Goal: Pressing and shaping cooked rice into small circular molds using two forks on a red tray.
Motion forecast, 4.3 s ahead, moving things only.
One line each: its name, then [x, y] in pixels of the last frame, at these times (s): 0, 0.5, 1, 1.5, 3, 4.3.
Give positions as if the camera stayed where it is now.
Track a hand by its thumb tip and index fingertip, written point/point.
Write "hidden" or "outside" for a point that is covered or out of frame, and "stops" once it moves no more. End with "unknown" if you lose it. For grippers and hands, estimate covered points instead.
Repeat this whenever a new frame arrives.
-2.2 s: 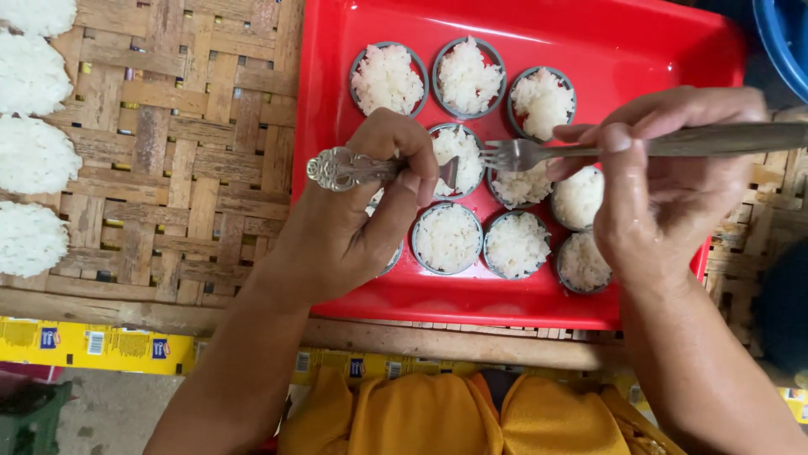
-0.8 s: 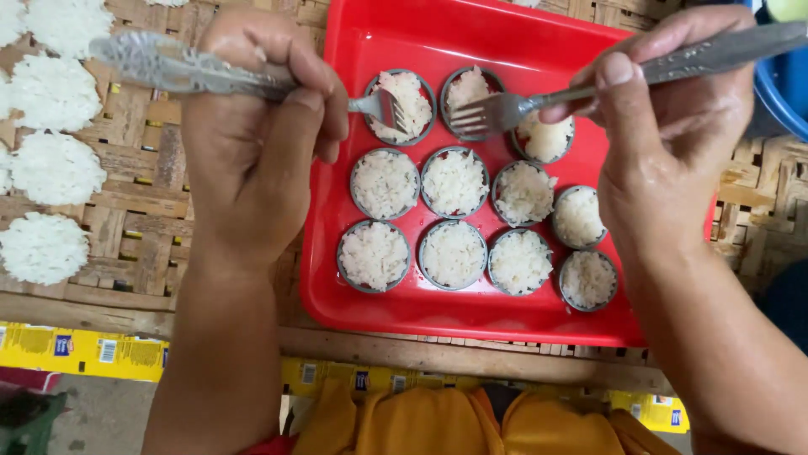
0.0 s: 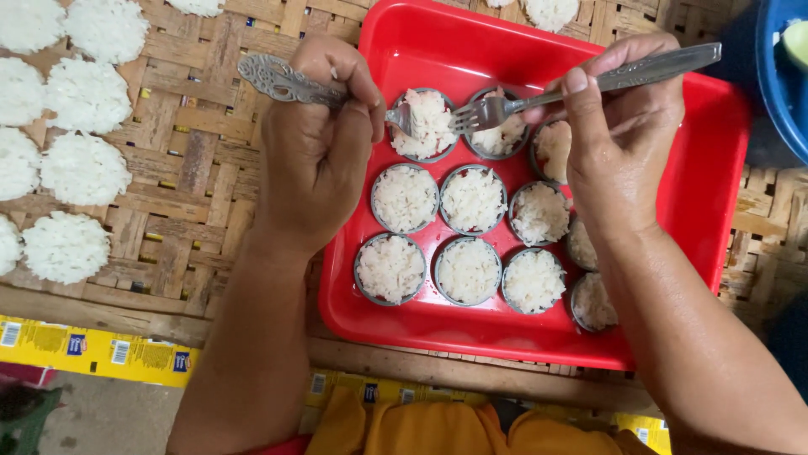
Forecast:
left hand: [351, 105]/[366, 101] [350, 103]/[369, 105] [347, 93]/[359, 96] [339, 98]/[357, 96] [369, 110]/[388, 117] [338, 96]/[351, 94]
right hand: [575, 63]/[604, 63] [566, 73]/[594, 73] [556, 71]/[584, 75] [570, 74]/[599, 77] [546, 85]/[575, 86] [538, 73]/[563, 77]

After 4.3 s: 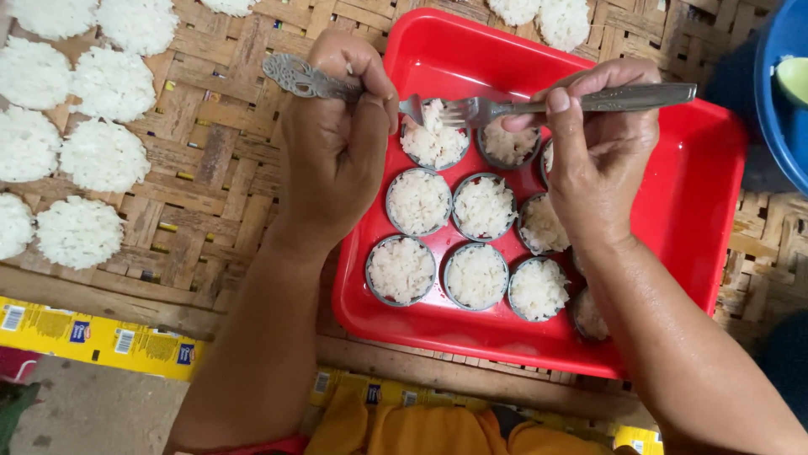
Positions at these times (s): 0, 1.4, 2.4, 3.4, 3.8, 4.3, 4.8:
left hand: [366, 99]/[379, 97] [383, 104]/[396, 102] [370, 89]/[379, 94] [345, 93]/[359, 91] [345, 97]/[359, 90] [346, 92]/[361, 88] [349, 102]/[363, 105]
right hand: [556, 87]/[581, 92] [564, 96]/[595, 98] [583, 87]/[611, 90] [567, 100]/[597, 106] [564, 103]/[592, 107] [556, 111]/[583, 113] [554, 115]/[581, 117]

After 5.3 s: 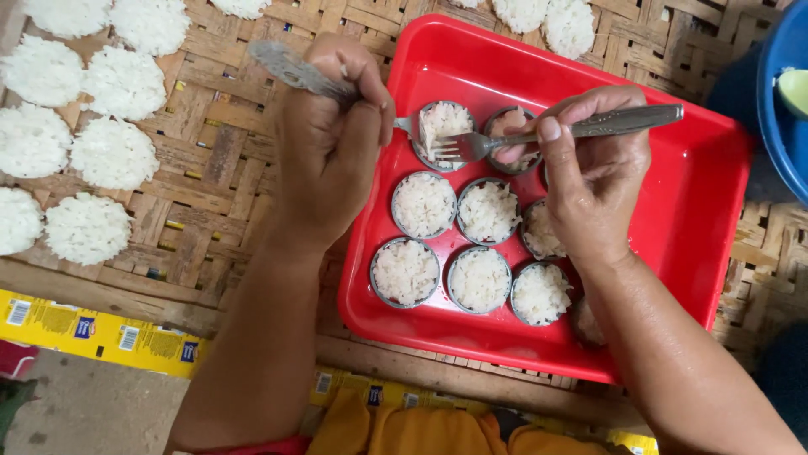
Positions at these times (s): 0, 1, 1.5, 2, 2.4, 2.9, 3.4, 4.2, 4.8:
left hand: [363, 102]/[373, 106] [372, 104]/[381, 111] [338, 95]/[348, 98] [378, 98]/[385, 117] [373, 98]/[382, 113] [374, 101]/[383, 110] [378, 102]/[389, 110] [387, 107]/[397, 107] [400, 116]/[410, 123]
right hand: [546, 117]/[572, 116] [577, 104]/[608, 103] [530, 93]/[551, 100] [541, 84]/[565, 90] [560, 74]/[587, 80] [558, 70]/[582, 73] [577, 72]/[600, 71] [566, 112]/[594, 110] [566, 123]/[586, 120]

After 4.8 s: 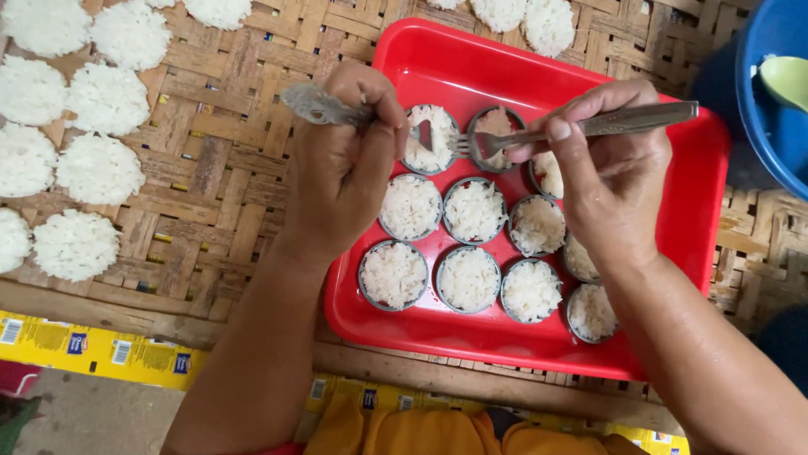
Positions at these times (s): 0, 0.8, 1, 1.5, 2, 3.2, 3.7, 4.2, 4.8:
left hand: [382, 118]/[393, 126] [463, 120]/[468, 141] [431, 122]/[442, 138] [436, 123]/[445, 134] [432, 123]/[445, 135] [450, 146]/[458, 151] [456, 147]/[466, 155] [457, 148]/[467, 155] [449, 144]/[455, 151]
right hand: [552, 118]/[573, 115] [625, 104]/[649, 105] [631, 101]/[653, 106] [620, 106]/[646, 106] [673, 100]/[701, 105] [651, 107]/[680, 109] [687, 102]/[718, 106] [659, 104]/[691, 108] [626, 94]/[655, 92]

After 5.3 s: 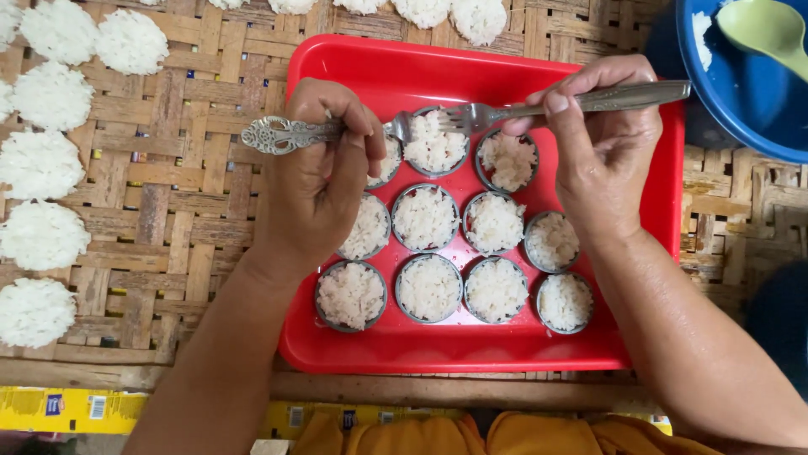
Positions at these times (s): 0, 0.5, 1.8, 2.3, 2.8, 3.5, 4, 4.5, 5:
left hand: [354, 130]/[361, 134] [368, 135]/[378, 138] [371, 133]/[379, 140] [357, 126]/[365, 133] [337, 120]/[344, 126] [364, 144]/[376, 143] [378, 142]/[387, 153] [370, 144]/[385, 152] [366, 139]/[379, 149]
right hand: [553, 90]/[577, 89] [545, 92]/[566, 89] [538, 92]/[558, 92] [552, 91]/[575, 87] [554, 102]/[577, 97] [552, 113]/[574, 106] [590, 82]/[617, 79] [582, 77]/[604, 76] [583, 82]/[603, 75]

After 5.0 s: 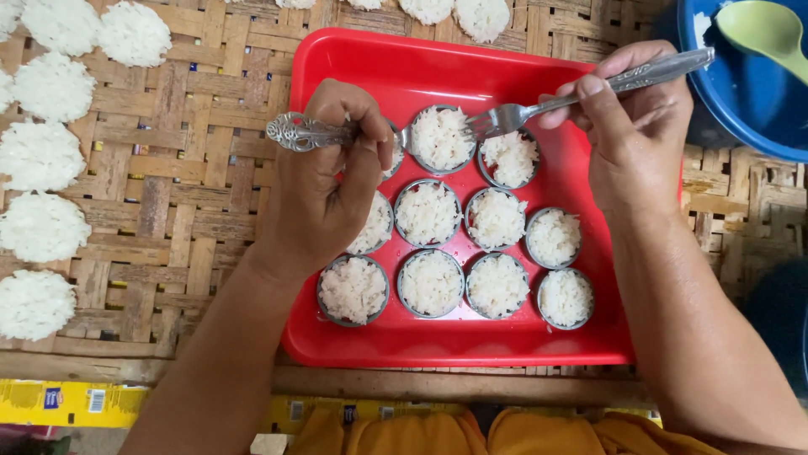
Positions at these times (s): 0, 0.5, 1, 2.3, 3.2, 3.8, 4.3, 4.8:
left hand: [364, 136]/[378, 145] [363, 137]/[374, 143] [371, 137]/[381, 146] [462, 143]/[473, 152] [473, 148]/[479, 160] [481, 149]/[484, 162] [473, 145]/[483, 157] [470, 144]/[483, 151]
right hand: [585, 78]/[605, 71] [576, 80]/[601, 76] [661, 59]/[693, 51] [646, 130]/[672, 129] [615, 141]/[634, 140] [618, 136]/[634, 132] [653, 117]/[679, 117] [652, 117]/[678, 118]

